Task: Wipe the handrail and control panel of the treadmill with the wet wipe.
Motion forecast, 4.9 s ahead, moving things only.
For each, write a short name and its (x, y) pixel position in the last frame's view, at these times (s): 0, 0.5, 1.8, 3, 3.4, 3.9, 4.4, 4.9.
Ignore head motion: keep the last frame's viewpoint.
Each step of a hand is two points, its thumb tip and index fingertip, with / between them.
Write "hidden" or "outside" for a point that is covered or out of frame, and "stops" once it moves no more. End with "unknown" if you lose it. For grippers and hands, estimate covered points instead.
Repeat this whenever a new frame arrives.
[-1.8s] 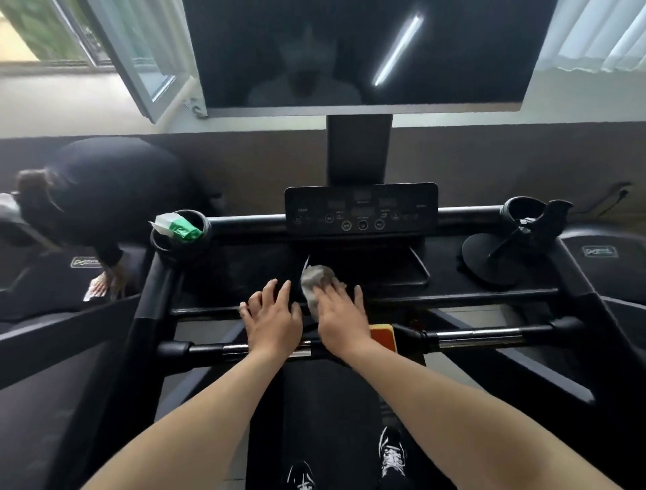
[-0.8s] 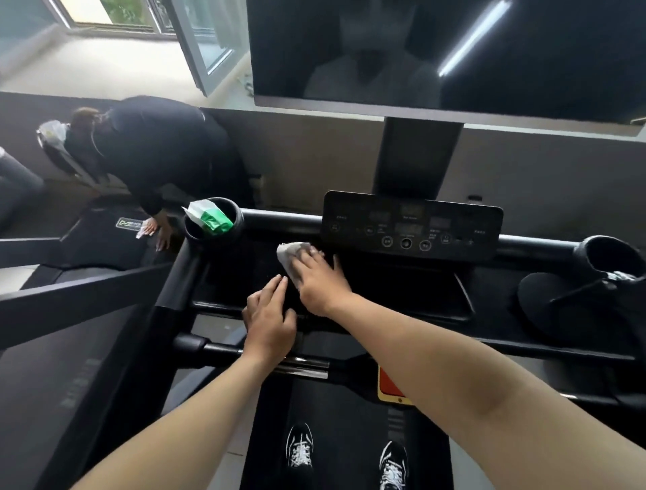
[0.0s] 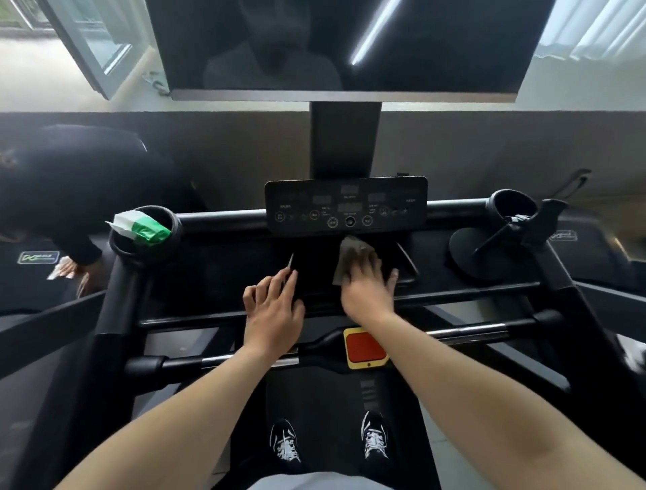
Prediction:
white wet wipe: (352, 256) (360, 281) (383, 289) (429, 247) (421, 241) (377, 239) (434, 233) (437, 276)
left hand: (298, 301)/(292, 272) (336, 303)/(331, 273) (370, 303)/(366, 275) (388, 280)/(381, 254) (388, 280)/(380, 254) (380, 277)/(372, 251) (380, 279)/(374, 251) (400, 296)/(400, 267)
right hand: (348, 276)/(355, 247) (374, 307)/(361, 276) (386, 314)/(382, 302) (422, 274)/(429, 250) (420, 263)/(422, 241) (381, 261)/(370, 236) (429, 262)/(433, 234) (446, 303)/(436, 278)

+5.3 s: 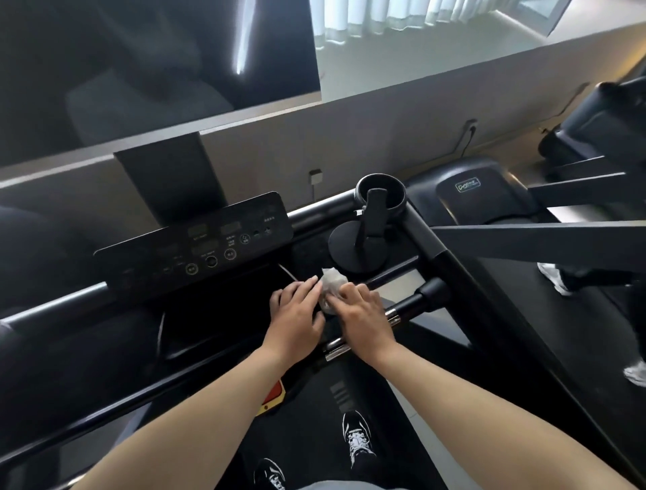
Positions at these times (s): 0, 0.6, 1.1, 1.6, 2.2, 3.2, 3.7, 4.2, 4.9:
white wet wipe: (332, 285) (397, 261) (391, 223) (368, 263) (366, 250) hidden hidden (375, 259) (339, 242)
left hand: (321, 309)/(318, 275) (363, 287)/(352, 261) (362, 288)/(352, 260) (362, 287)/(352, 261) (347, 290)/(338, 258) (337, 252)/(326, 227) (347, 254)/(352, 246) (374, 286)/(386, 277) (343, 261)/(355, 252)
right hand: (340, 319)/(328, 300) (407, 290)/(398, 264) (395, 253)/(387, 223) (380, 297)/(366, 279) (364, 276)/(359, 251) (388, 248)/(379, 238) stops

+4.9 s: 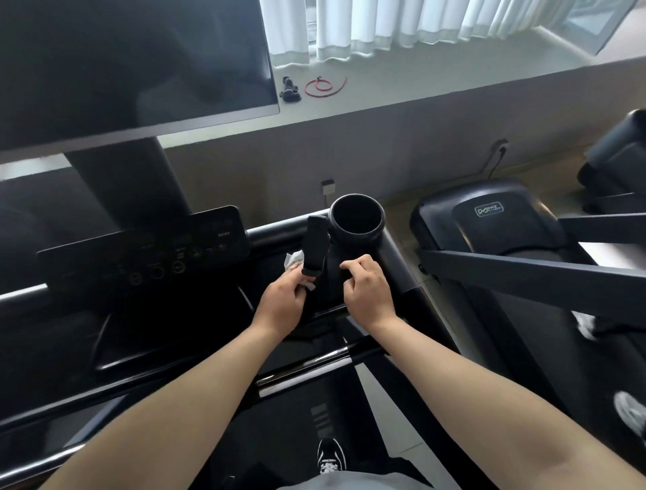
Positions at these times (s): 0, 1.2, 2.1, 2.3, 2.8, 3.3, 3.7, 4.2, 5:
white wet wipe: (298, 266) (292, 217) (293, 274) (313, 305) (404, 325) (377, 350) (402, 331) (401, 335) (366, 349)
left hand: (300, 287)/(315, 278) (292, 233)/(289, 204) (288, 281)/(298, 273) (312, 305)/(318, 294) (403, 342)/(412, 337) (376, 367)/(378, 358) (410, 347)/(412, 341) (394, 347)/(402, 320) (363, 360)/(353, 351)
right hand: (353, 280)/(344, 267) (344, 234)/(339, 225) (355, 266)/(347, 245) (375, 299)/(364, 287) (418, 339)/(411, 322) (417, 349)/(411, 337) (419, 340)/(419, 319) (414, 344)/(415, 323) (413, 352)/(404, 335)

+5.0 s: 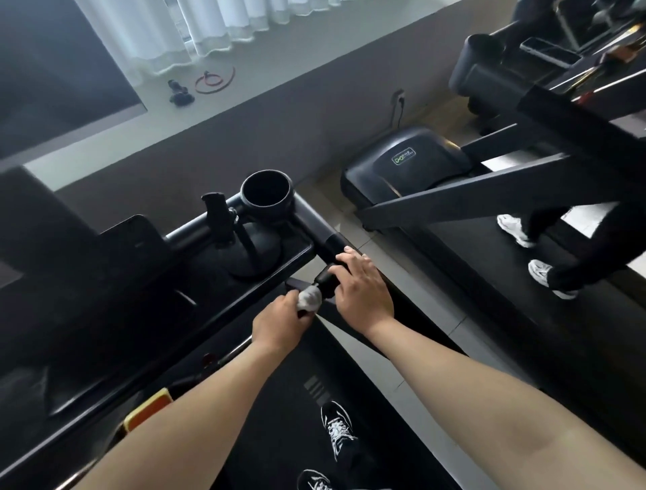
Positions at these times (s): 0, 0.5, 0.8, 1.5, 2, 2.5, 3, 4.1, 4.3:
white wet wipe: (309, 299) (319, 293) (289, 316) (250, 351) (243, 356) (321, 267) (277, 308) (141, 401) (85, 461)
left hand: (309, 309)/(299, 305) (320, 301)/(309, 289) (290, 328)/(278, 317) (241, 360)/(231, 328) (233, 368)/(237, 343) (272, 346)/(261, 315) (257, 370)/(251, 332) outside/(66, 476) outside/(67, 475)
right hand: (345, 286)/(335, 276) (336, 290)/(326, 273) (313, 317)/(302, 290) (280, 341)/(268, 309) (231, 359)/(233, 337) (335, 287)/(326, 267) (298, 314)/(284, 314) (157, 422)/(132, 395) (111, 476)/(72, 458)

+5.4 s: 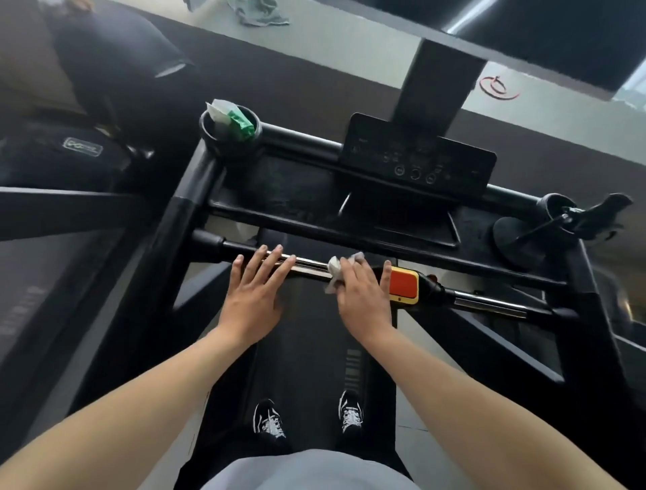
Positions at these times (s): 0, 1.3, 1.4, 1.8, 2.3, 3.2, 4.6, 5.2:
white wet wipe: (342, 269) (218, 238) (219, 237) (212, 216) (218, 243) (328, 258) (608, 282) (587, 259)
left hand: (275, 300)/(288, 256) (189, 269)/(184, 237) (191, 269)/(184, 237) (185, 270)/(182, 232) (187, 270)/(188, 241) (341, 261)/(342, 257) (573, 294)/(585, 279) (538, 290)/(555, 275)
right hand: (342, 282)/(343, 255) (198, 253)/(213, 227) (202, 254)/(214, 225) (192, 225)/(200, 210) (225, 245)/(224, 247) (336, 268)/(323, 266) (620, 295)/(612, 282) (582, 265)/(567, 263)

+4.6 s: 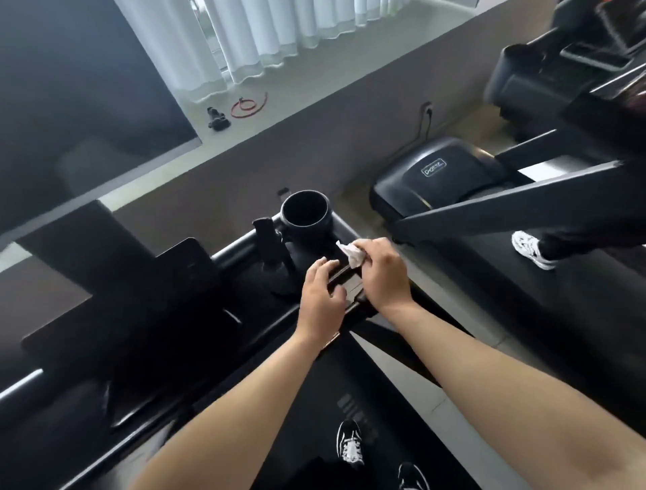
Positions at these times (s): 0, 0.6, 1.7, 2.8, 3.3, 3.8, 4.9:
white wet wipe: (352, 254) (343, 231) (397, 289) (415, 306) (452, 338) (448, 335) (582, 466)
left hand: (340, 288)/(341, 263) (335, 290)/(336, 264) (368, 307)/(368, 279) (385, 328)/(394, 288) (426, 355)/(433, 307) (436, 356)/(446, 315) (497, 402)/(508, 362)
right hand: (367, 256)/(355, 249) (342, 241)/(337, 245) (402, 301)/(410, 276) (415, 319)/(428, 296) (454, 359)/(471, 325) (447, 351)/(460, 306) (578, 479)/(613, 446)

